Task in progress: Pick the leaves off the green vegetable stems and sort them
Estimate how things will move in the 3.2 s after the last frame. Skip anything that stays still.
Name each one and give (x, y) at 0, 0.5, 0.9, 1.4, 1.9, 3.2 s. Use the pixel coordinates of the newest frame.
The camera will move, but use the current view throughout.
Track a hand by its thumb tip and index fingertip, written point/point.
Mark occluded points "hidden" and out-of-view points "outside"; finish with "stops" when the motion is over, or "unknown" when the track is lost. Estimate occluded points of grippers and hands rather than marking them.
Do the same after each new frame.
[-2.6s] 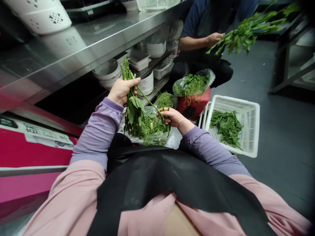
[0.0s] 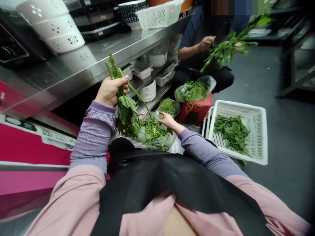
bunch of leafy green stems: (125, 104) (130, 106) (131, 107) (133, 109) (141, 119) (145, 121)
left hand: (130, 78)/(124, 82) (137, 87)/(132, 88) (140, 90)/(135, 90) (144, 94)/(139, 96) (152, 103)/(147, 104) (151, 107)/(151, 105)
right hand: (156, 122)/(156, 118) (153, 117)/(154, 122) (156, 125)/(155, 125) (162, 117)/(165, 119) (155, 116)/(154, 119) (149, 114)/(149, 115)

